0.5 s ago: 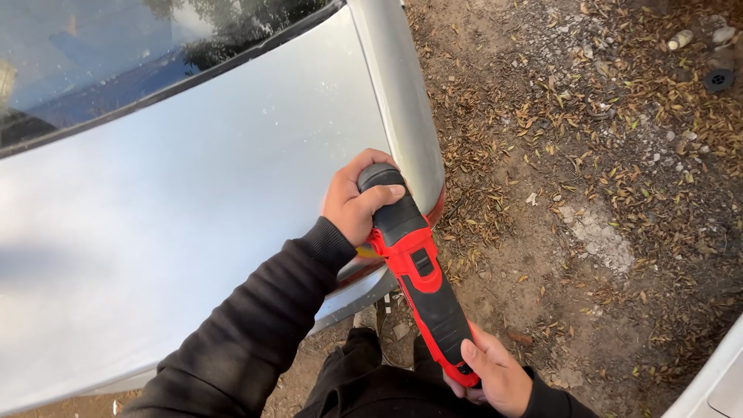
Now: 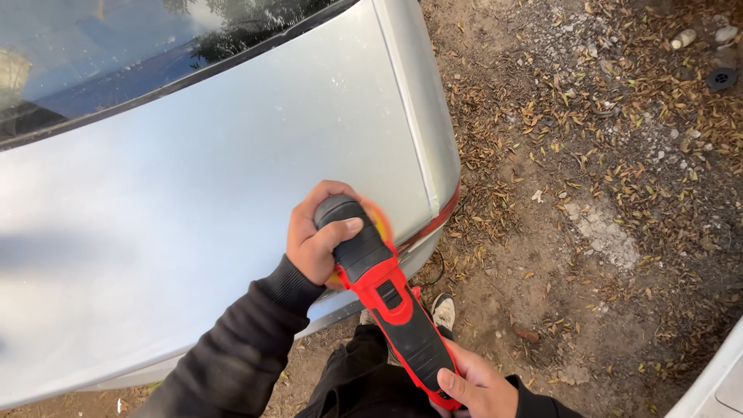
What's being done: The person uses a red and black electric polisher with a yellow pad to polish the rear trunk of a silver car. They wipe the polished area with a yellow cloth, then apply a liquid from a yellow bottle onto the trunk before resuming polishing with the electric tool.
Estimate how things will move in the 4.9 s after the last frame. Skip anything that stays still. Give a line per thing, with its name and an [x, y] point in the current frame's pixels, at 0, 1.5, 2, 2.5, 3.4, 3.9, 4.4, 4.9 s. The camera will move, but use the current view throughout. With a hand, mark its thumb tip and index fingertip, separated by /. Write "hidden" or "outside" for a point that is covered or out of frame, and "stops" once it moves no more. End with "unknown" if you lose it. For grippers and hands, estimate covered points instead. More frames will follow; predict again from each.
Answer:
red and black electric polisher: [383, 295] [357, 338] [392, 304] [394, 232] [305, 264] [402, 232] [394, 250] [350, 299]
left hand: [351, 224]/[354, 202] [326, 269]/[333, 241] [373, 233]/[380, 208] [377, 150]/[385, 135] [245, 207]/[257, 182] [361, 158]/[364, 140] [344, 181]/[348, 162] [285, 251]/[287, 225]
right hand: [444, 369]/[413, 337] outside/[389, 378] [438, 392]/[408, 356] [433, 318]/[406, 318] [371, 328]/[351, 310] [455, 309]/[436, 284] [446, 341]/[433, 294] [426, 383]/[408, 332]

